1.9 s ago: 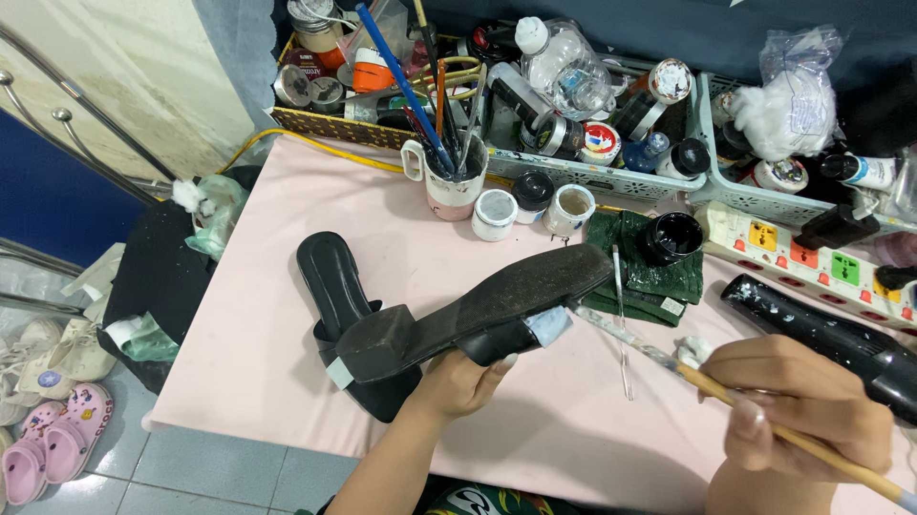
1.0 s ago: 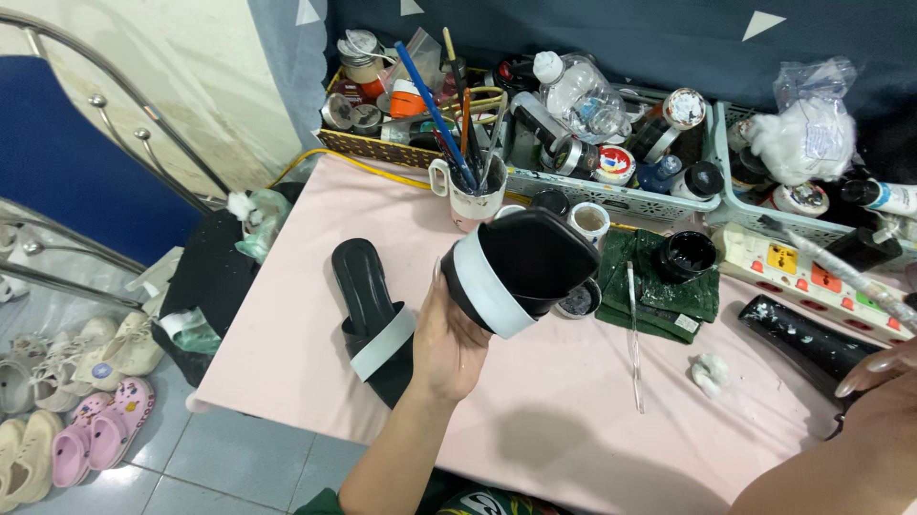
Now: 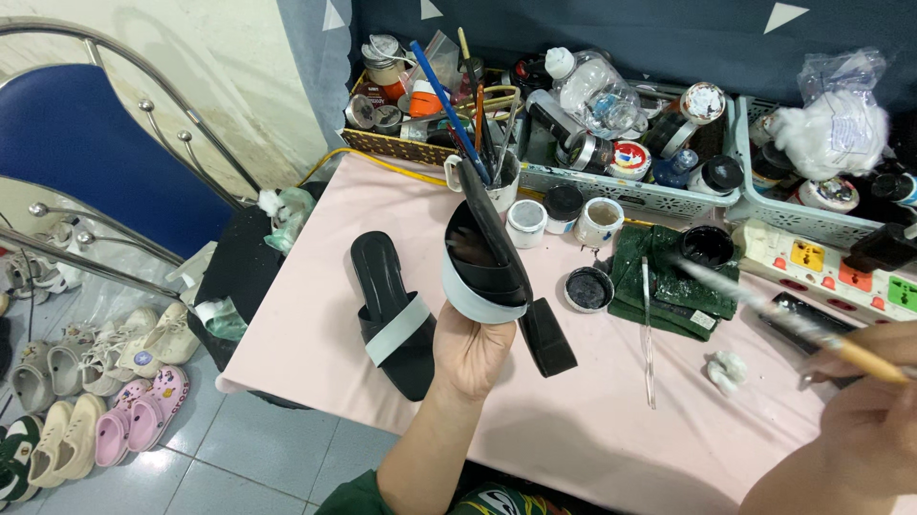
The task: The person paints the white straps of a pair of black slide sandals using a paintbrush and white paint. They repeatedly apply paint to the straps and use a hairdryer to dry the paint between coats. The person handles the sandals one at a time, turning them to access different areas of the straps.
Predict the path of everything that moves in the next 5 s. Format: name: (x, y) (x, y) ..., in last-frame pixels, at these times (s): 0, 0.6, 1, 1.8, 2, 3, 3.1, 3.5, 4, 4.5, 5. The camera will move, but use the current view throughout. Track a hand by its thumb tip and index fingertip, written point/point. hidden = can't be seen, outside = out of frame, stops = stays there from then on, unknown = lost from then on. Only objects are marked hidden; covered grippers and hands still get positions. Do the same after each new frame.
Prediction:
black slide sandal with white strap: (494, 260) (492, 268) (489, 268) (488, 268) (493, 267) (492, 266) (490, 265) (472, 260) (477, 257) (468, 266) (485, 267)
wooden-handled paintbrush: (831, 343) (686, 402) (679, 405) (677, 413) (671, 411) (704, 411) (786, 401) (914, 225) (513, 150) (500, 152) (500, 152)
black hairdryer: (810, 326) (810, 326) (810, 326) (810, 326) (810, 326) (810, 326) (810, 326) (810, 326) (810, 326) (810, 326) (916, 387)
left hand: (469, 270)/(472, 262) (471, 278)/(473, 269) (463, 279)/(461, 274) (464, 279)/(465, 272) (467, 279)/(475, 264) (467, 278)/(475, 267) (467, 276)/(472, 268) (443, 269)/(443, 265) (450, 267)/(457, 250) (447, 266)/(434, 266) (464, 267)/(454, 266)
right hand: outside/(839, 374) (712, 390)/(751, 397) (704, 384)/(737, 398) (679, 377)/(714, 396) (688, 387)/(719, 403) (747, 420)/(759, 422) (804, 410)/(803, 410) outside (514, 150)/(528, 147) (857, 372)/outside (874, 455)/(886, 464)

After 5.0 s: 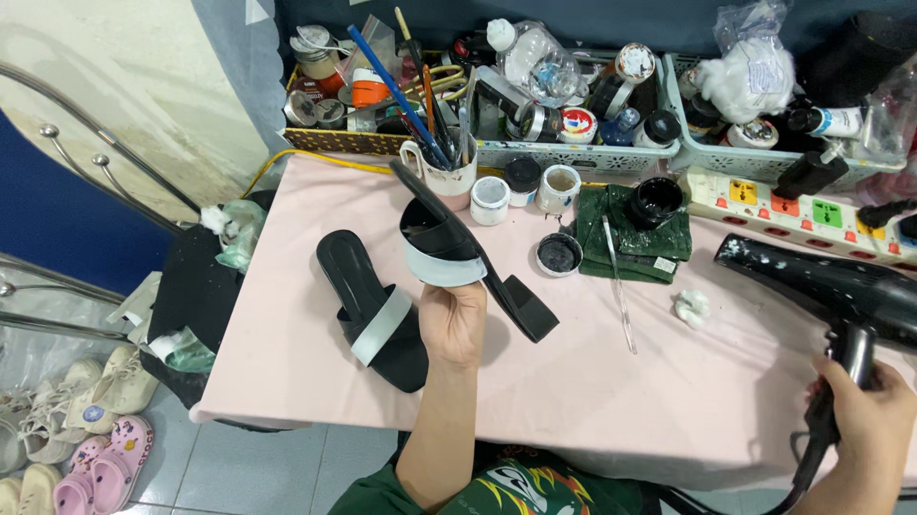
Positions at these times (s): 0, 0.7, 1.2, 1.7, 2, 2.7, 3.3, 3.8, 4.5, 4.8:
black slide sandal with white strap: (456, 250) (492, 250) (502, 253) (508, 261) (489, 274) (484, 275) (541, 271) (487, 281) stops
black hairdryer: (853, 293) (772, 349) (773, 393) (735, 417) (704, 420) (610, 432) (799, 411) (848, 354) (838, 324) (821, 324)
left hand: (435, 254)/(425, 253) (467, 252)/(471, 241) (475, 260)/(482, 245) (479, 265)/(489, 245) (462, 278)/(469, 257) (455, 284)/(467, 266) (478, 275)/(511, 269) (537, 297)/(538, 278) (537, 314)/(542, 293) (537, 311)/(547, 290)
right hand: (821, 364)/(831, 370) (727, 382)/(757, 373) (720, 362)/(761, 343) (697, 370)/(721, 350) (699, 385)/(712, 368) (696, 409)/(700, 390) (817, 384)/(831, 371) (867, 374)/(882, 363) (866, 367)/(881, 357) (862, 361)/(877, 350)

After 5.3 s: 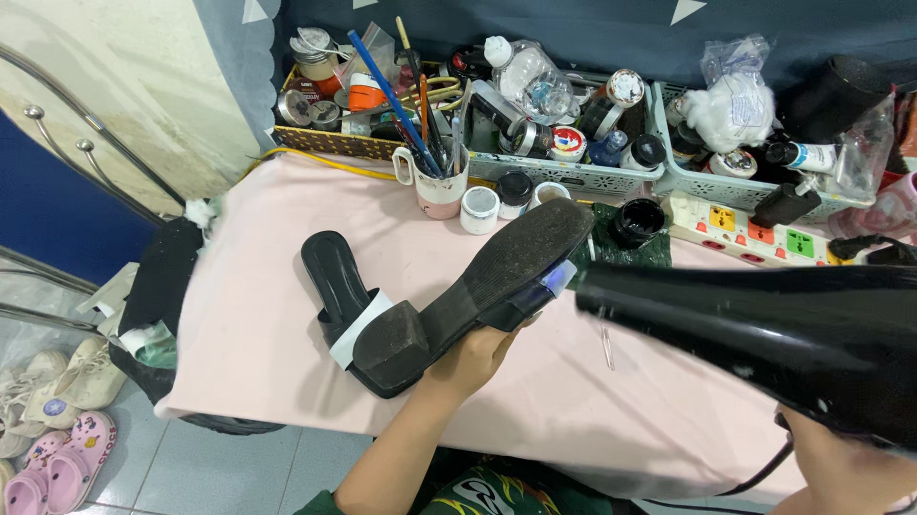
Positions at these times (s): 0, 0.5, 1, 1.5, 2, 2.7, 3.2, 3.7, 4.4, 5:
black slide sandal with white strap: (479, 293) (479, 292) (488, 283) (510, 301) (520, 297) (524, 313) (522, 315) (531, 319) (488, 267) (451, 244)
black hairdryer: (788, 343) (786, 349) (791, 364) (860, 290) (826, 331) stops
thin clear-handled paintbrush: (606, 343) (606, 343) (606, 343) (606, 343) (606, 343) (606, 343) (606, 343) (606, 343) (606, 343) (645, 257)
left hand: (524, 320)/(532, 301) (518, 322)/(522, 302) (499, 308)/(505, 288) (466, 275)/(509, 266) (500, 280)/(500, 312) (548, 329)/(546, 328) (533, 320)/(528, 339) (543, 325)/(528, 347) (502, 281)/(503, 280) (492, 270)/(487, 276)
right hand: (819, 383)/(834, 376) (817, 380)/(834, 374) (817, 390)/(834, 385) (840, 363)/(842, 376) (780, 363)/(812, 357) (618, 371)/(591, 330) (576, 371)/(580, 327) (611, 363)/(598, 326) (635, 313)/(640, 295) (682, 306)/(672, 285)

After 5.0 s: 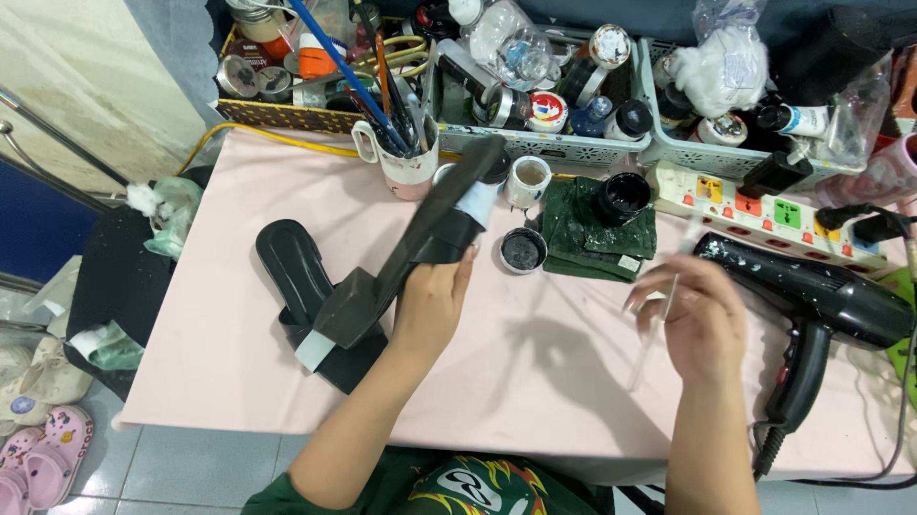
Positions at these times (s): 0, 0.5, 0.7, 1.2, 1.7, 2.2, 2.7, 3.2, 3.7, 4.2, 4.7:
black slide sandal with white strap: (423, 240) (410, 247) (424, 246) (488, 227) (474, 264) stops
thin clear-handled paintbrush: (663, 308) (542, 235) (536, 236) (775, 281) (799, 239) (745, 147) (755, 172) (855, 314) (869, 343) (869, 402) (775, 292)
white and blue jar lid: (521, 250) (521, 250) (513, 245) (669, 242) (702, 216) (648, 189) (655, 187) (662, 254) (658, 291) (647, 317) (630, 257)
black paint jar: (622, 199) (622, 199) (622, 199) (622, 199) (622, 199) (622, 199) (621, 202) (634, 264) (628, 294) (603, 310) (605, 264)
left hand: (473, 260)/(468, 265) (460, 268)/(461, 267) (461, 267)/(464, 264) (423, 238)/(463, 217) (477, 264)/(486, 242) (609, 250)/(564, 185) (630, 225)/(610, 172) (644, 287)/(599, 220) (610, 272)/(594, 251) (582, 251)/(612, 313) (617, 273)/(588, 219)
right hand: (680, 291)/(669, 268) (509, 282)/(547, 265) (504, 264)/(538, 237) (646, 264)/(718, 259) (671, 241)/(729, 205) (640, 226)/(658, 169) (646, 218)/(656, 164) (661, 268)/(699, 262) (640, 293)/(682, 277) (630, 325)/(664, 306) (629, 214)/(630, 225)

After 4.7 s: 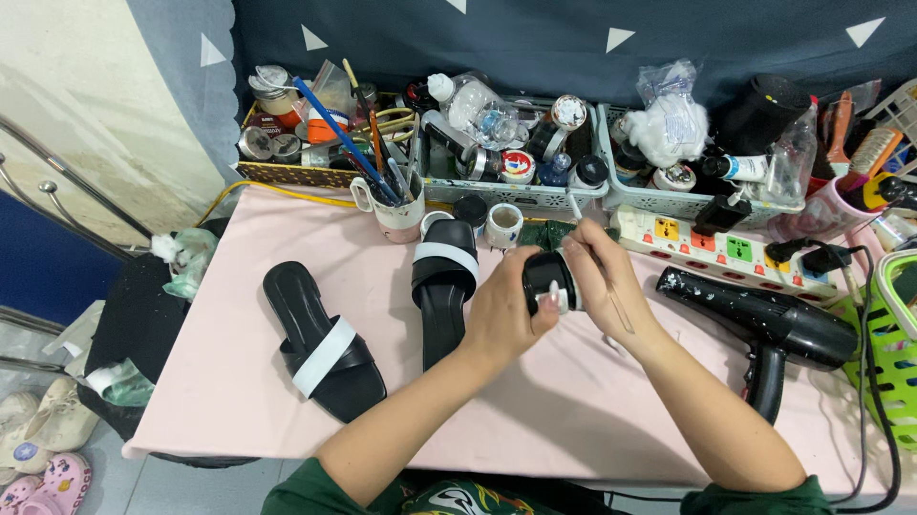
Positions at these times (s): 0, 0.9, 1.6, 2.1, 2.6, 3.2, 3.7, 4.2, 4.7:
black slide sandal with white strap: (444, 293) (444, 293) (444, 293) (444, 293) (450, 286) (436, 297) (401, 313) (401, 313) (414, 313)
thin clear-handled paintbrush: (599, 265) hidden hidden (536, 131) (466, 188) (586, 288) (496, 320) (483, 337) (495, 330)
white and blue jar lid: (570, 279) (568, 268) (568, 268) (493, 176) (435, 157) (431, 163) stops
black paint jar: (545, 282) (543, 270) (547, 274) (477, 178) (431, 167) (432, 176) stops
left hand: (560, 292)/(535, 250) (554, 299)/(532, 241) (556, 302)/(552, 261) (478, 316)/(467, 300) (456, 291)/(453, 267) (417, 292)/(413, 266) (329, 292)/(332, 301) (350, 289)/(351, 289) (400, 279)/(421, 311)
right hand: (571, 247)/(575, 257) (579, 238)/(568, 254) (572, 231)/(566, 227) (479, 202)/(509, 173) (449, 176)/(459, 165) (556, 276)/(570, 291) (458, 382)/(473, 344) (442, 354)/(470, 335) (454, 341)/(488, 337)

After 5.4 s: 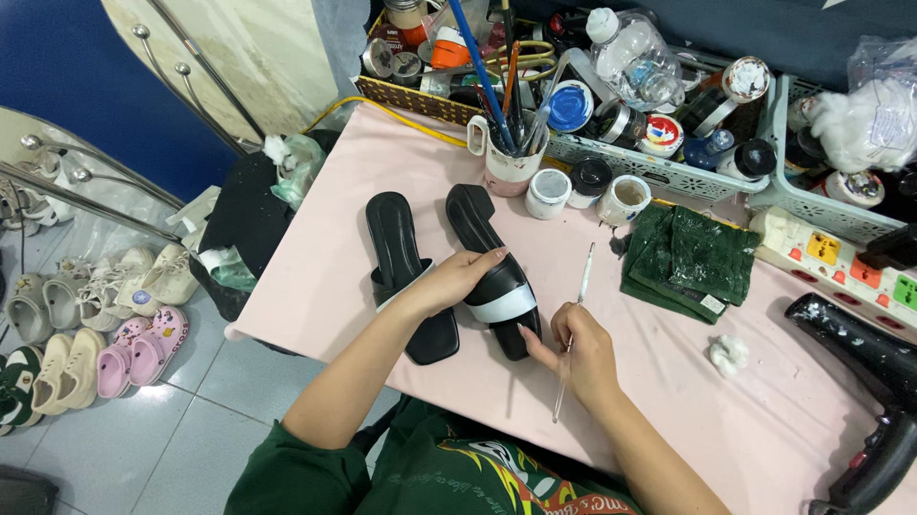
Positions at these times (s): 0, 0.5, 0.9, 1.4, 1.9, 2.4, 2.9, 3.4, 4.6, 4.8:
black slide sandal with white strap: (494, 275) (500, 272) (527, 242) (564, 268) (570, 292) (563, 293) (584, 307) (580, 308) (559, 313) (574, 308)
thin clear-handled paintbrush: (575, 330) (601, 326) (718, 341) (708, 334) (736, 354) (744, 370) (745, 334) (762, 408) (689, 340) (642, 329)
left hand: (504, 252)/(507, 284) (524, 260)/(509, 288) (548, 274)/(549, 278) (597, 331)/(600, 326) (605, 356)/(583, 383) (600, 343)/(604, 340) (581, 335)/(590, 353) (576, 335)/(601, 343) (502, 290)/(545, 299) (509, 281)/(545, 293)
right hand: (525, 332)/(562, 336) (566, 313)/(591, 331) (662, 309)/(703, 333) (617, 330)/(687, 328) (653, 381)/(722, 357) (634, 362)/(708, 374) (648, 377)/(718, 380) (626, 376)/(719, 408) (686, 337)/(694, 321) (711, 346)/(744, 322)

